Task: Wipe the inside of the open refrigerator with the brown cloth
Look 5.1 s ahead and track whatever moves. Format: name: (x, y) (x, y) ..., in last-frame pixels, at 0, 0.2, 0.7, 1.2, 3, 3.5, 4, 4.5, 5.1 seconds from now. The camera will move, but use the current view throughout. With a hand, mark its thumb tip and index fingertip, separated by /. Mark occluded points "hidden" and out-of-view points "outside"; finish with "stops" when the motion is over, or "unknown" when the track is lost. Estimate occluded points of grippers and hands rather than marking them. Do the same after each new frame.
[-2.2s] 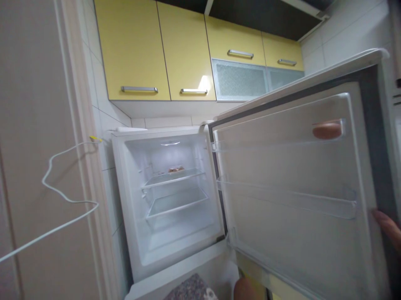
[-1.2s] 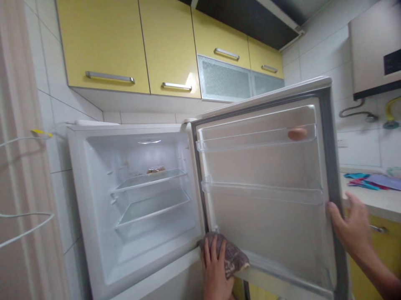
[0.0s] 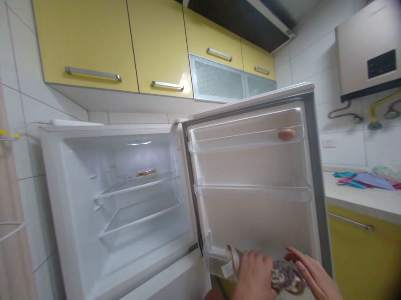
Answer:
brown patterned cloth: (269, 271) (242, 263) (227, 254) (269, 258) (301, 293) (269, 289) (269, 273) (270, 257) (245, 264)
left hand: (280, 294)/(271, 267) (252, 282)/(243, 258) (233, 266)/(227, 255) (278, 277)/(271, 257) (285, 272)/(299, 275) (270, 271)/(277, 273) unknown
right hand: (295, 267)/(286, 253) (289, 271)/(287, 271) (286, 259)/(295, 272) (288, 258)/(289, 265) (293, 255)/(284, 257) (295, 261)/(285, 261) (306, 260)/(291, 247) (277, 273)/(261, 247) (238, 266)/(230, 256)

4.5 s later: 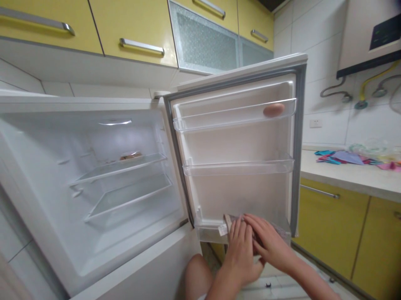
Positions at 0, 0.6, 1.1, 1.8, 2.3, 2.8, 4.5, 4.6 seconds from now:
brown patterned cloth: (251, 227) (228, 234) (276, 235) (250, 250) (277, 254) (246, 246) (257, 183) (245, 185)
left hand: (259, 258)/(252, 224) (199, 232)/(206, 228) (201, 230)/(204, 231) (204, 230)/(205, 232) (204, 230)/(207, 232) stops
right hand: (256, 239)/(244, 220) (222, 236)/(215, 229) (284, 254)/(265, 236) (248, 246)/(248, 242) (281, 244)/(272, 231) (255, 240)/(246, 235) (237, 180)/(245, 174) (226, 183)/(232, 175)

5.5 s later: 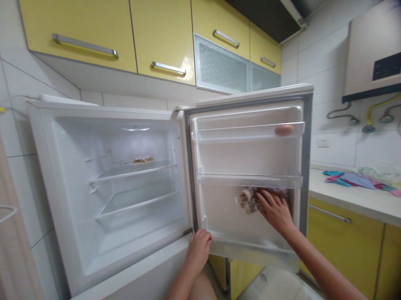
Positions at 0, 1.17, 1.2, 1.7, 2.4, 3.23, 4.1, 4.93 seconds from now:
brown patterned cloth: (260, 199) (225, 222) (224, 222) (252, 201) (243, 221) (265, 220) (220, 191) (218, 187)
left hand: (209, 241)/(213, 244) (209, 243)/(213, 245) (209, 243)/(213, 245) (209, 243)/(213, 245) (210, 242)/(214, 244) (211, 240)/(216, 243) (212, 247)/(217, 236) (198, 187)/(206, 171)
right hand: (263, 206)/(257, 195) (225, 236)/(230, 237) (224, 235)/(229, 236) (255, 206)/(245, 200) (242, 232)/(239, 231) (257, 207)/(257, 209) (225, 191)/(224, 188) (205, 182)/(207, 178)

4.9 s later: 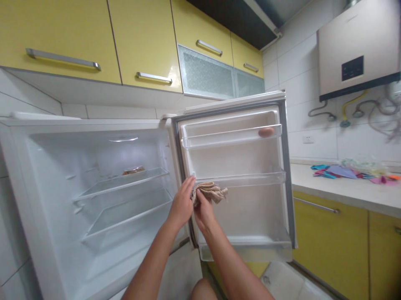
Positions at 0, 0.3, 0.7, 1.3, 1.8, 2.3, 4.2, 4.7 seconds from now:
brown patterned cloth: (210, 193) (216, 190) (276, 186) (299, 202) (270, 185) (200, 187) (210, 189) (235, 193)
left hand: (190, 195)/(197, 178) (194, 192)/(198, 179) (192, 192)/(198, 179) (188, 195)/(196, 180) (187, 187)/(193, 178) (178, 177)/(180, 171) (195, 183)/(197, 177) (197, 185)/(195, 177)
right hand: (197, 190)/(199, 186) (210, 183)/(214, 182) (265, 176)/(270, 177) (269, 202)/(269, 197) (243, 197)/(254, 184) (189, 203)/(179, 203) (210, 183)/(200, 179) (241, 183)/(235, 185)

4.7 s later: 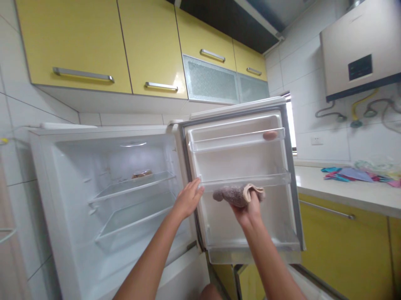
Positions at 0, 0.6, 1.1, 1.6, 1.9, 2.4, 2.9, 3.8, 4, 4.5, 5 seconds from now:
brown patterned cloth: (240, 195) (271, 171) (219, 184) (258, 175) (232, 175) (228, 178) (243, 182) (222, 171) (218, 169) (219, 186) (278, 189)
white refrigerator door: (241, 180) (241, 180) (239, 180) (243, 182) (241, 182) (242, 185) stops
left hand: (203, 187)/(200, 179) (204, 190)/(201, 180) (200, 195)/(200, 181) (198, 196)/(201, 182) (199, 195)/(201, 182) (195, 198)/(197, 182) (201, 188)/(201, 176) unknown
right hand: (246, 186)/(240, 188) (255, 179)/(257, 167) (213, 186)/(212, 180) (246, 170)/(251, 173) (221, 180)/(223, 178) (222, 183)/(221, 182) (278, 180)/(268, 169) (275, 161)/(268, 162) (285, 176)/(279, 173) (296, 184)/(288, 182) (301, 190)/(301, 175)

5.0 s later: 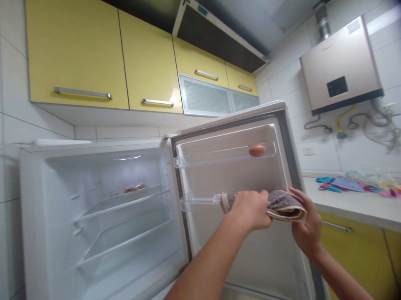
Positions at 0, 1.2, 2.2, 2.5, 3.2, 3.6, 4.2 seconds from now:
brown patterned cloth: (269, 205) (193, 181) (205, 180) (223, 179) (253, 181) (220, 181) (200, 184)
left hand: (266, 214)/(263, 203) (192, 177)/(193, 178) (219, 179)/(205, 172) (232, 189)/(224, 171) (256, 188)/(263, 185) (216, 191)/(228, 177) (209, 188)/(206, 178)
right hand: (291, 206)/(290, 189) (290, 204)/(282, 192) (290, 208)/(279, 202) stops

